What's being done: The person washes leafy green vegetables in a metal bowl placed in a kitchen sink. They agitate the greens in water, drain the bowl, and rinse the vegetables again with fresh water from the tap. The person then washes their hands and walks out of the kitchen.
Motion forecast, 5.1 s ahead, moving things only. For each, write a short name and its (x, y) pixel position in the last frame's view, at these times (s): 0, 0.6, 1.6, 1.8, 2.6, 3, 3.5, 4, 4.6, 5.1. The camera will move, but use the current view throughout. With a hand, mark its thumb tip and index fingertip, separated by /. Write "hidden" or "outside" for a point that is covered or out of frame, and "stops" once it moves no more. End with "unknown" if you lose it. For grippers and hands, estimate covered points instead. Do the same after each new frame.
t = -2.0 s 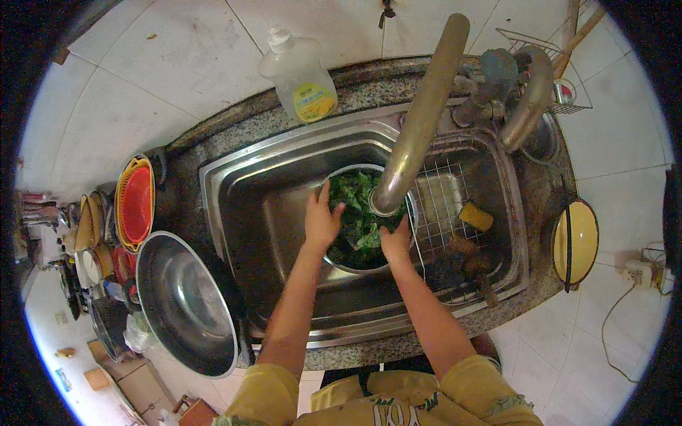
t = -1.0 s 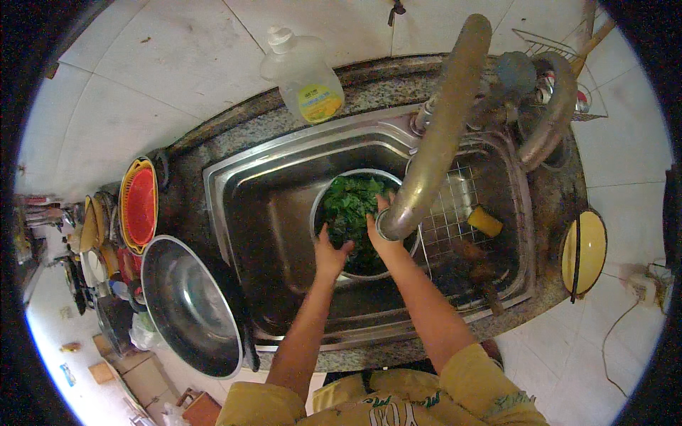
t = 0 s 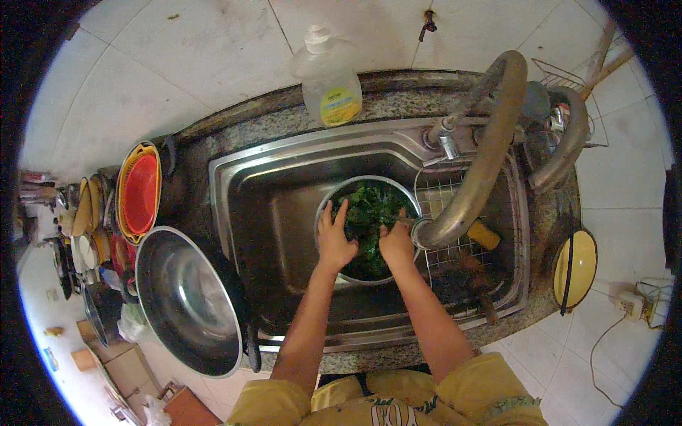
left hand: (351, 240)/(343, 200) (355, 241)/(365, 213) (374, 223)/(362, 211) (365, 234)/(350, 204) (360, 234)/(361, 208) (365, 227)/(368, 202) (359, 262)/(363, 228) (356, 243)/(357, 210) (361, 230)/(369, 200) (375, 261)/(356, 222)
right hand: (376, 229)/(394, 208) (370, 231)/(376, 207) (395, 219)/(397, 224) (376, 234)/(396, 216) (375, 227)/(376, 204) (372, 226)/(376, 208) (392, 257)/(390, 220) (389, 245)/(387, 212) (383, 228)/(380, 202) (394, 248)/(385, 219)

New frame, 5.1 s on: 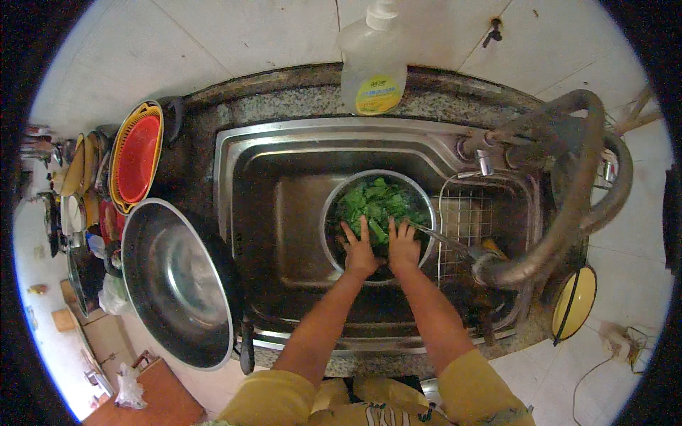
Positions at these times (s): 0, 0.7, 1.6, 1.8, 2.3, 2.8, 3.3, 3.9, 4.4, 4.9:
leafy green vegetables: (378, 215) (382, 216) (369, 218) (379, 216) (380, 214) (373, 220) (377, 218) (379, 219) (372, 218) (364, 218)
left hand: (376, 260)/(362, 218) (379, 227)/(374, 196) (403, 246)/(409, 226) (394, 256)/(391, 219) (386, 241)/(384, 210) (414, 233)/(409, 205) (398, 221)/(401, 201) (372, 218)/(366, 194) (353, 224)/(344, 196) (352, 252)/(354, 225)
right hand: (397, 250)/(393, 218) (389, 253)/(397, 218) (421, 246)/(423, 231) (459, 198)/(454, 184) (457, 182)/(446, 167) (481, 184)/(472, 168) (392, 261)/(404, 238) (385, 241)/(404, 211) (361, 250)/(383, 228) (374, 234)/(372, 207)

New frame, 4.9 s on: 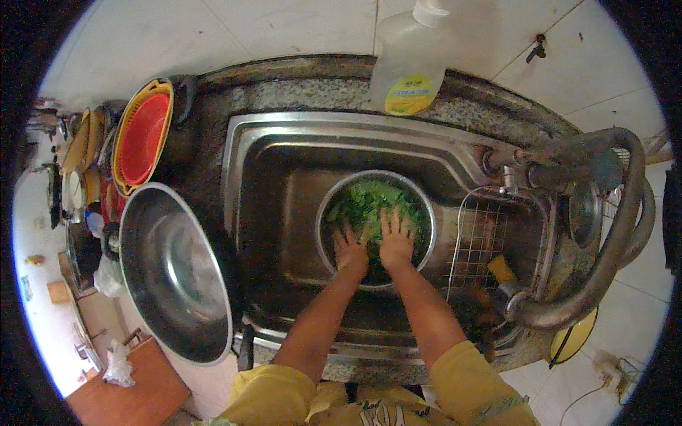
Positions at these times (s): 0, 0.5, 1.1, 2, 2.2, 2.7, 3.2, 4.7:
leafy green vegetables: (374, 219) (374, 219) (379, 241) (378, 230) (378, 231) (378, 230) (378, 224) (380, 230)
left hand: (358, 253)/(363, 225) (373, 273)/(382, 248) (369, 229)/(356, 199) (379, 259)/(373, 222) (376, 259)/(376, 214) (374, 267)/(374, 216) (372, 257)/(376, 231) (369, 228)/(361, 204)
right hand: (383, 237)/(383, 209) (384, 241)/(377, 220) (366, 218)/(378, 196) (384, 246)/(382, 215) (387, 242)/(384, 204) (393, 237)/(388, 210) (397, 244)/(397, 224) (394, 230)/(414, 213)

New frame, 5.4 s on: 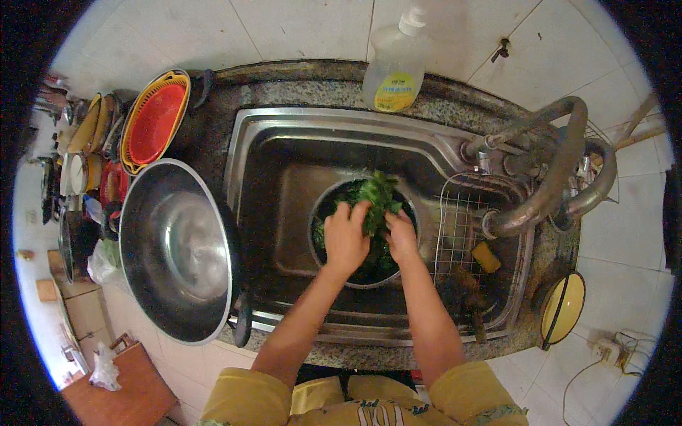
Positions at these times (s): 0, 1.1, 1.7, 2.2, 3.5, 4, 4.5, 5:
left hand: (366, 232)/(368, 205) (350, 231)/(336, 210) (349, 213)/(339, 200) (342, 223)/(332, 207) (364, 223)/(362, 200) (349, 246)/(348, 218) (377, 220)/(377, 196) (384, 247)/(394, 228)
right hand: (384, 213)/(386, 207) (387, 224)/(400, 209) (385, 220)/(403, 212) (386, 237)/(403, 239) (372, 228)/(375, 210) (383, 249)/(390, 221) (388, 229)/(386, 196) (384, 248)/(398, 227)

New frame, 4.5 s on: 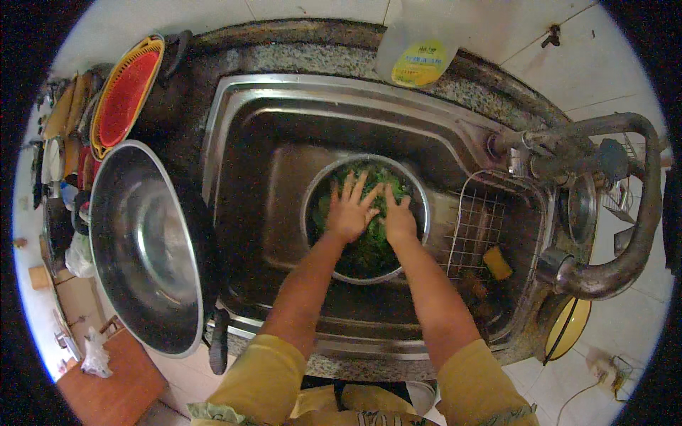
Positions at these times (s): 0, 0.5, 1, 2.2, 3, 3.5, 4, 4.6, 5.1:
round metal bowl: (365, 218) (365, 218) (365, 218) (365, 218) (369, 200) (323, 200) (214, 163) (187, 143) (175, 132)
leafy green vegetables: (365, 218) (361, 207) (367, 217) (365, 270) (365, 207) (310, 217) (199, 179) (183, 151) (180, 135)
large metal pot with black handles: (148, 248) (148, 248) (148, 248) (148, 248) (164, 297) (147, 283) (144, 289) (138, 295) (130, 300)
pot with nested red and yellow colanders: (129, 97) (129, 97) (129, 97) (129, 97) (129, 97) (129, 97) (129, 97) (110, 110) (108, 105)
left hand: (376, 208)/(378, 182) (382, 238)/(394, 218) (390, 210)/(389, 182) (253, 317)/(279, 297) (180, 359)/(180, 350) (158, 340)/(161, 337) (155, 342)/(158, 336) (152, 347)/(155, 336) (131, 346)/(127, 339)
right hand: (387, 218)/(387, 182) (383, 241)/(399, 217) (421, 284)/(419, 270) (465, 217)/(454, 207) (397, 238)/(399, 235) (384, 250)/(393, 240) (286, 196)/(292, 190) (255, 156)/(261, 147) (270, 129)/(280, 133)

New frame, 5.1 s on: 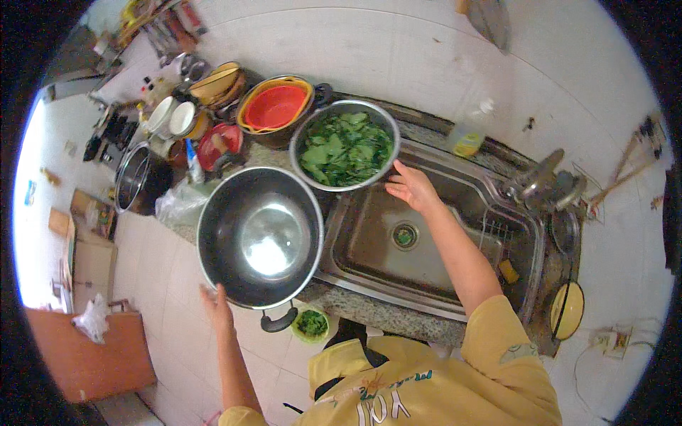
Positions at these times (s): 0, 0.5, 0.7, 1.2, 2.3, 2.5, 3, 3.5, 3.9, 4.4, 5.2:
left hand: (216, 285)/(209, 281) (472, 191)/(485, 199) (480, 185)/(493, 191) (482, 180)/(490, 180) (476, 196)/(478, 197) (485, 210)/(480, 205) (485, 181)/(486, 184) (491, 217)/(494, 196) (493, 207)/(487, 204) (474, 190)/(482, 188) (474, 192)/(485, 206)
right hand: (400, 162)/(397, 167) (490, 204)/(494, 193) (495, 201)/(489, 197) (483, 189)/(471, 187) (475, 207)/(472, 198) (476, 209)/(469, 202) (494, 200)/(473, 194) (491, 189)/(488, 200) (488, 202)/(470, 204) (494, 197)/(479, 194) (460, 189)/(459, 191)

